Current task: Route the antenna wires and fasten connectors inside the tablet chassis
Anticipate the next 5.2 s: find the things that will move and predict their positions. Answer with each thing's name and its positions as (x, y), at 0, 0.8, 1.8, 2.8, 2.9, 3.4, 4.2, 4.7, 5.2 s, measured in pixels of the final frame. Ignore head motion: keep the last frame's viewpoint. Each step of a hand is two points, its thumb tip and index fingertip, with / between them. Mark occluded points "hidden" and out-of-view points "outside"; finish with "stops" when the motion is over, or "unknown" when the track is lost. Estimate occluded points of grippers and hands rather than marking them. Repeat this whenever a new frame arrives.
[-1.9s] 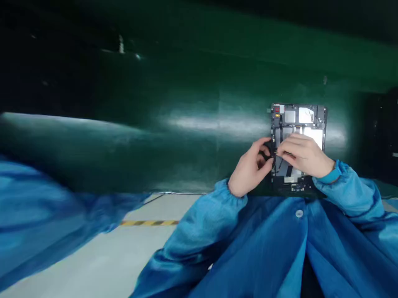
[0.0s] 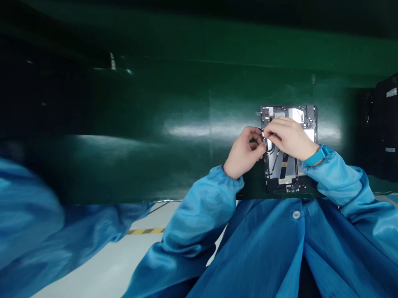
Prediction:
open tablet chassis: (290, 150) (292, 151) (290, 153) (168, 122) (151, 117) stops
open tablet chassis: hidden outside outside outside outside outside (295, 149) stops
left hand: (268, 147)/(261, 137) (266, 132)/(258, 120) (266, 127)/(260, 120) unknown
right hand: (271, 133)/(264, 140) (274, 123)/(269, 125) (295, 120)/(292, 114) (311, 139)/(305, 129) (362, 142)/(369, 130) outside (287, 101)/(297, 104) (283, 101)/(286, 104) (289, 108)/(287, 112)

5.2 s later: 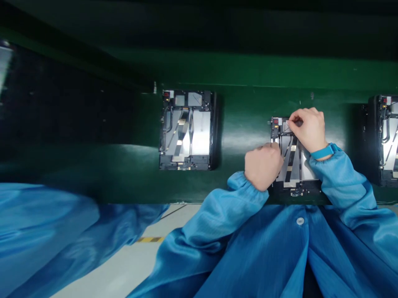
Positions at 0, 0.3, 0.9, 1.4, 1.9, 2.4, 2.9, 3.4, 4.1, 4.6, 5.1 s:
left hand: (273, 154)/(273, 155) (258, 161)/(259, 161) (273, 140)/(274, 135) (272, 140)/(273, 135) (273, 131)/(273, 138) (273, 132)/(274, 136) (273, 132)/(273, 135) (286, 148)/(287, 144) (305, 134)/(306, 137) (308, 133)/(309, 135) (309, 130)/(308, 131)
right hand: (291, 120)/(289, 123) (294, 134)/(292, 140) (290, 147)/(288, 152) (290, 147)/(288, 152) (293, 148)/(288, 151) (313, 135)/(309, 133) (313, 132)/(307, 132) (312, 141)/(311, 138) (317, 135)/(320, 132) (318, 133)/(325, 129) (312, 134)/(315, 127)

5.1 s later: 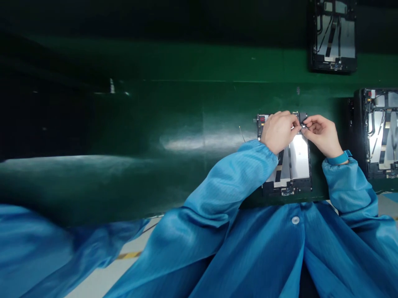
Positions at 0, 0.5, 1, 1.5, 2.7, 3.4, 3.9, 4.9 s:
left hand: (298, 127)/(297, 128) (298, 127)/(297, 129) (247, 157)/(253, 151) (249, 164)/(246, 142) (265, 170)/(259, 151) (264, 159)/(258, 147) (264, 160)/(257, 148) (262, 141)/(253, 131)
right hand: (300, 131)/(303, 124) (302, 132)/(304, 125) (307, 124)/(311, 118) (272, 165)/(270, 168) (263, 152)/(263, 157) (265, 149)/(262, 154) (265, 141)/(263, 146) (268, 129)/(264, 128)

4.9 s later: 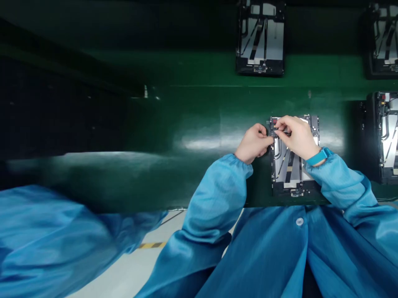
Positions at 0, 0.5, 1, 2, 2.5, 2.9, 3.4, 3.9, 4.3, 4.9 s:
open tablet chassis: (295, 156) (294, 157) (294, 158) (152, 144) (22, 203) stops
open tablet chassis: (262, 40) (262, 40) (262, 40) (262, 40) (261, 37) (261, 35) (261, 33) (309, 139) (301, 162) (298, 165)
open tablet chassis: (386, 41) (386, 41) (386, 41) (386, 41) (358, 32) (366, 33) outside (395, 135) stops
left hand: (273, 143)/(264, 133) (276, 137)/(265, 132) (278, 133)/(269, 134) (150, 112)/(152, 102) unknown
right hand: (278, 132)/(275, 130) (281, 132)/(275, 130) (301, 132)/(299, 126) (330, 83)/(337, 83) (349, 66)/(349, 69) (355, 41)/(355, 54) outside (389, 196)/(396, 183) (300, 130)/(305, 124) (294, 119)/(291, 119)

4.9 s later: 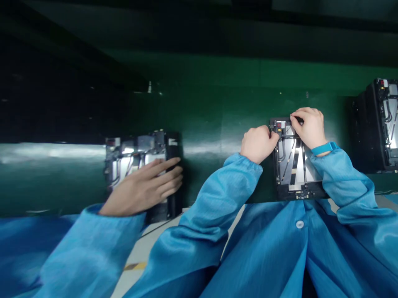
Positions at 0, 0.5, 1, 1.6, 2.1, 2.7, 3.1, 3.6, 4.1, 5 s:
left hand: (273, 134)/(271, 140) (271, 136)/(270, 139) (261, 139)/(258, 140) (269, 141)/(272, 137) (277, 144)/(272, 137) (274, 141)/(273, 141) (278, 136)/(277, 137) (281, 134)/(280, 134) (290, 147)/(288, 142) (308, 133)/(307, 136)
right hand: (293, 117)/(290, 118) (288, 117)/(294, 118) (283, 116)/(287, 119) (300, 131)/(294, 128) (299, 142)/(294, 140) (299, 146)/(295, 147) (301, 145)/(297, 145) (312, 132)/(310, 130) (313, 141)/(312, 140) (319, 136)/(325, 136)

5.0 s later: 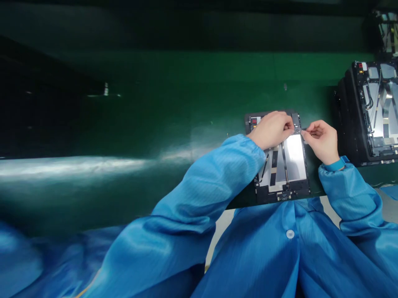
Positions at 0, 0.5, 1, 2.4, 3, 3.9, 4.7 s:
left hand: (289, 130)/(290, 133) (300, 130)/(301, 130) (291, 125)/(292, 127) (240, 167)/(243, 166) (255, 173)/(243, 141) (256, 169)/(248, 148) (254, 162)/(246, 147)
right hand: (301, 132)/(308, 131) (302, 127)/(312, 126) (295, 130)/(301, 125) (249, 167)/(243, 161) (271, 166)/(269, 172) (259, 151)/(255, 158) (257, 142)/(251, 145)

